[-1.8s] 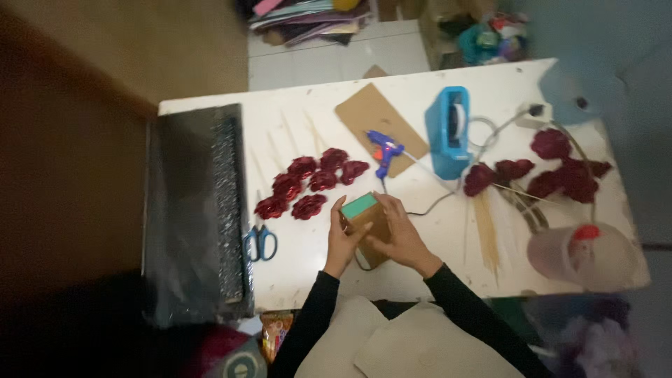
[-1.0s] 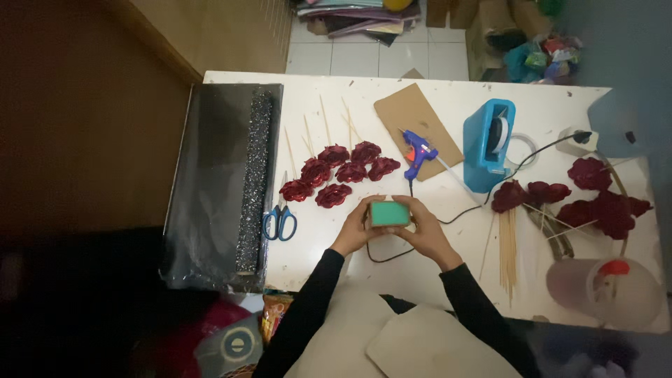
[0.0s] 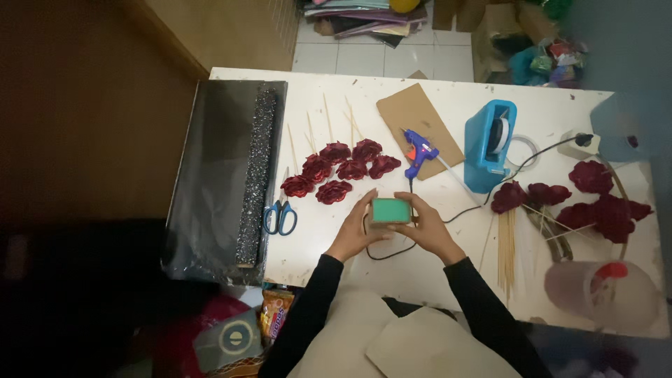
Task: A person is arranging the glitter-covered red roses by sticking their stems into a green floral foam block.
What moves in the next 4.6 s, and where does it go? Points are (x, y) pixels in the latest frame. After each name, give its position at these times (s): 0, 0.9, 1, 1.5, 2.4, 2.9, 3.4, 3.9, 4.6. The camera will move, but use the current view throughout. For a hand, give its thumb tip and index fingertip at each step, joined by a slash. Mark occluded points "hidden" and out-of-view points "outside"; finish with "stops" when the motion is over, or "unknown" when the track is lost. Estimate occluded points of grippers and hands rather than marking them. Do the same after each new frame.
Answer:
green floral foam block in cardboard sleeve: (391, 213) (354, 225) (351, 220) (351, 217) (412, 202) (405, 201) (411, 200) (408, 199) (403, 196)
red glitter rose on a stick: (335, 153) (335, 153) (335, 153) (332, 157) (474, 153) (437, 176) (446, 172) (431, 161) (420, 163)
left hand: (392, 242)/(377, 195) (358, 229)/(342, 207) (353, 225)/(338, 204) (355, 222)/(339, 200) (413, 221)/(403, 187) (408, 219)/(406, 183) (416, 210)/(419, 188) (416, 204)/(417, 186) (407, 208)/(404, 175)
right hand: (391, 233)/(395, 198) (347, 155)/(347, 155) (338, 141)/(335, 143) (335, 137)/(334, 141) (435, 176)/(427, 182) (425, 193)/(424, 209) (435, 189)/(431, 196) (423, 186)/(426, 199) (417, 189)/(416, 195)

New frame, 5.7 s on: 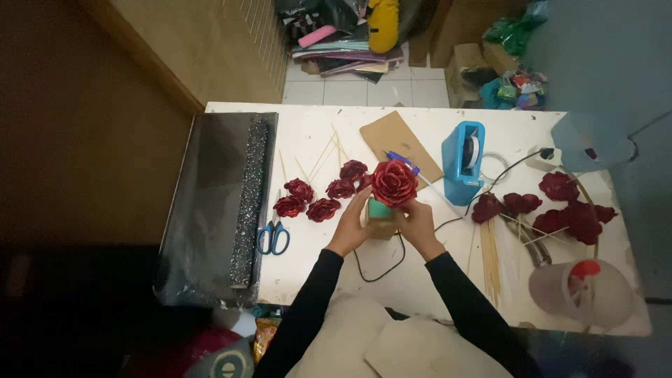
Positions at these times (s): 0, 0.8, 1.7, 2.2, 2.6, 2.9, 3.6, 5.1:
green floral foam block in cardboard sleeve: (380, 217) (382, 219) (353, 239) (351, 231) (355, 224) (361, 214) (382, 220) (385, 228)
red glitter rose on a stick: (394, 183) (393, 179) (311, 168) (308, 163) (314, 155) (334, 151) (382, 162) (378, 163)
red glitter rose on a stick: (353, 170) (353, 170) (353, 170) (353, 170) (350, 171) (388, 134) (466, 142) (425, 169)
left hand: (384, 229)/(376, 192) (375, 225)/(384, 206) (342, 235)/(335, 219) (336, 224)/(336, 212) (340, 213)/(342, 205) (356, 217)/(348, 201) (377, 224)/(378, 206) (380, 229)/(379, 211)
right hand: (395, 209)/(394, 213) (394, 205)/(390, 212) (388, 182)/(380, 180) (364, 155)/(338, 156) (364, 157)/(357, 155) (394, 142)/(388, 138) (435, 168)/(428, 177) (404, 195)/(403, 197)

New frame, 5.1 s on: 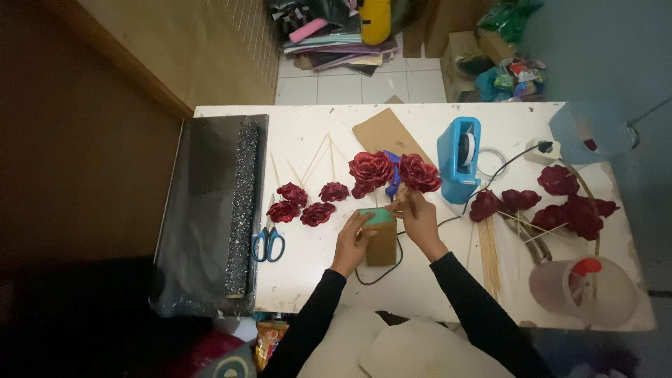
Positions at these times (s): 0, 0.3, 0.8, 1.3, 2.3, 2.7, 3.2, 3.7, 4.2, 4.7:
green floral foam block in cardboard sleeve: (380, 234) (382, 233) (382, 235) (382, 234) (381, 236) (382, 235) (381, 235) (373, 237) (333, 241) (330, 235)
red glitter rose on a stick: (371, 168) (371, 167) (375, 168) (376, 168) (376, 169) (374, 168) (370, 167) (361, 169) (299, 174) (289, 172)
red glitter rose on a stick: (419, 173) (421, 174) (427, 176) (454, 139) (420, 165) (421, 170) (414, 166) (402, 166) (337, 162) (325, 157)
left hand: (375, 236)/(374, 217) (374, 234)/(374, 217) (372, 235)/(377, 217) (374, 234)/(377, 216) (370, 236)/(377, 216) (374, 235)/(377, 217) (377, 235)/(374, 217) (370, 238)/(364, 219) (331, 244)/(319, 224) (326, 236)/(314, 217)
right hand: (398, 201)/(397, 203) (403, 201)/(399, 203) (404, 204)/(402, 202) (427, 176)/(424, 177) (400, 199)/(399, 201) (402, 201)/(401, 202) (402, 203)/(399, 198) (395, 204)/(388, 196) (368, 175)/(364, 176) (359, 169)/(356, 172)

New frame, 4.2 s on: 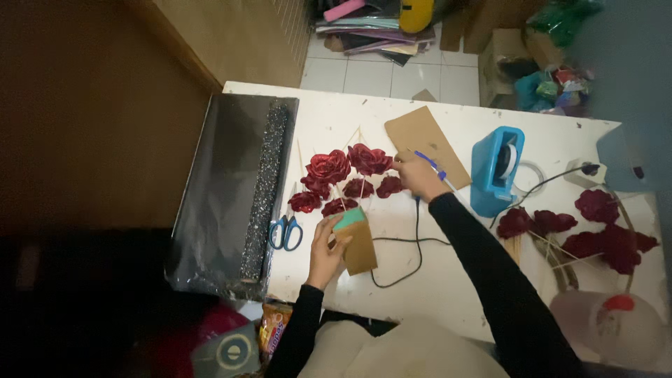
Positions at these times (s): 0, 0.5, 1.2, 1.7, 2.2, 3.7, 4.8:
green floral foam block in cardboard sleeve: (355, 239) (352, 233) (407, 226) (407, 241) (405, 245) (411, 244) (410, 247)
red glitter rose on a stick: (329, 167) (317, 163) (418, 143) (418, 147) (414, 149) stops
red glitter rose on a stick: (370, 159) (356, 152) (456, 150) (459, 151) (457, 152) stops
red glitter rose on a stick: (391, 187) (396, 186) (406, 171) (371, 148) (356, 139) (363, 141) (365, 148)
left hand: (353, 242)/(343, 220) (348, 234)/(338, 212) (408, 226)/(391, 196) (405, 228)/(394, 199) (399, 228)/(395, 198) (403, 231)/(396, 203) (404, 231)/(396, 203)
right hand: (398, 174)/(394, 175) (388, 166)/(384, 169) (419, 193)/(424, 201) (383, 184)/(381, 182) (387, 191)/(385, 189) (385, 187)/(385, 186) (388, 196)/(389, 196)

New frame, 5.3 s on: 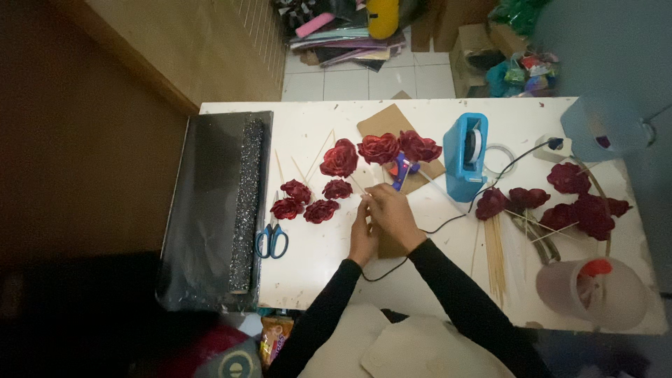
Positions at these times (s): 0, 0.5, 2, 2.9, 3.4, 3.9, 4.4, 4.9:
green floral foam block in cardboard sleeve: (387, 242) (382, 219) (376, 208) stops
red glitter rose on a stick: (419, 147) (419, 148) (419, 155) (422, 161) (424, 159) (419, 155) stops
red glitter rose on a stick: (339, 159) (335, 155) (332, 167) (334, 172) (334, 167) (335, 158) (332, 157) (329, 162)
left hand: (380, 226)/(369, 199) (381, 219)/(368, 193) (365, 194)/(366, 191) (364, 198)/(368, 193) (370, 206)/(355, 186) (371, 205)/(358, 185) (372, 204)/(357, 183) (357, 190)/(362, 187)
right hand: (370, 201)/(368, 198) (394, 193)/(396, 194) (391, 190)/(391, 187) (394, 194)/(392, 191) (393, 193)/(391, 191) (390, 192)/(390, 188) stops

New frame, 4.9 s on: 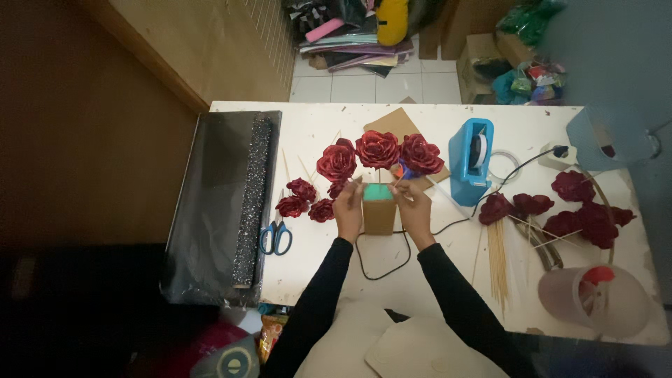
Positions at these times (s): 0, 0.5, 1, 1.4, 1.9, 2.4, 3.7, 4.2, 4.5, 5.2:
green floral foam block in cardboard sleeve: (378, 208) (376, 211) (375, 213) (374, 213) (373, 214) (374, 213) (320, 228) (315, 224) (354, 221) (380, 232)
red glitter rose on a stick: (377, 149) (379, 144) (375, 147) (373, 148) (372, 149) (372, 149) (286, 169) (288, 169) (322, 156) (382, 165)
red glitter rose on a stick: (421, 154) (419, 153) (417, 155) (415, 156) (414, 157) (415, 155) (318, 174) (321, 188) (347, 188) (391, 204)
red glitter rose on a stick: (336, 161) (339, 151) (337, 153) (334, 158) (332, 159) (332, 159) (258, 178) (260, 168) (296, 144) (364, 141)
red glitter rose on a stick: (336, 190) (336, 190) (336, 190) (336, 190) (336, 190) (336, 190) (336, 190) (348, 180) (410, 94) (437, 118)
left hand: (362, 190)/(367, 187) (361, 188)/(363, 186) (359, 191)/(361, 192) (359, 190)/(363, 193) (358, 187)/(359, 191) (357, 186)/(362, 190) (340, 235)/(292, 213) (334, 231)/(297, 209) (368, 218)/(338, 185) (391, 235)/(378, 191)
right hand: (392, 192)/(393, 189) (390, 192)/(392, 190) (390, 196)/(390, 192) (388, 196)/(389, 191) (386, 195)/(387, 191) (386, 195)/(387, 191) (353, 178)/(346, 177) (355, 165)/(354, 168) (398, 140)/(393, 135) (412, 157)/(409, 157)

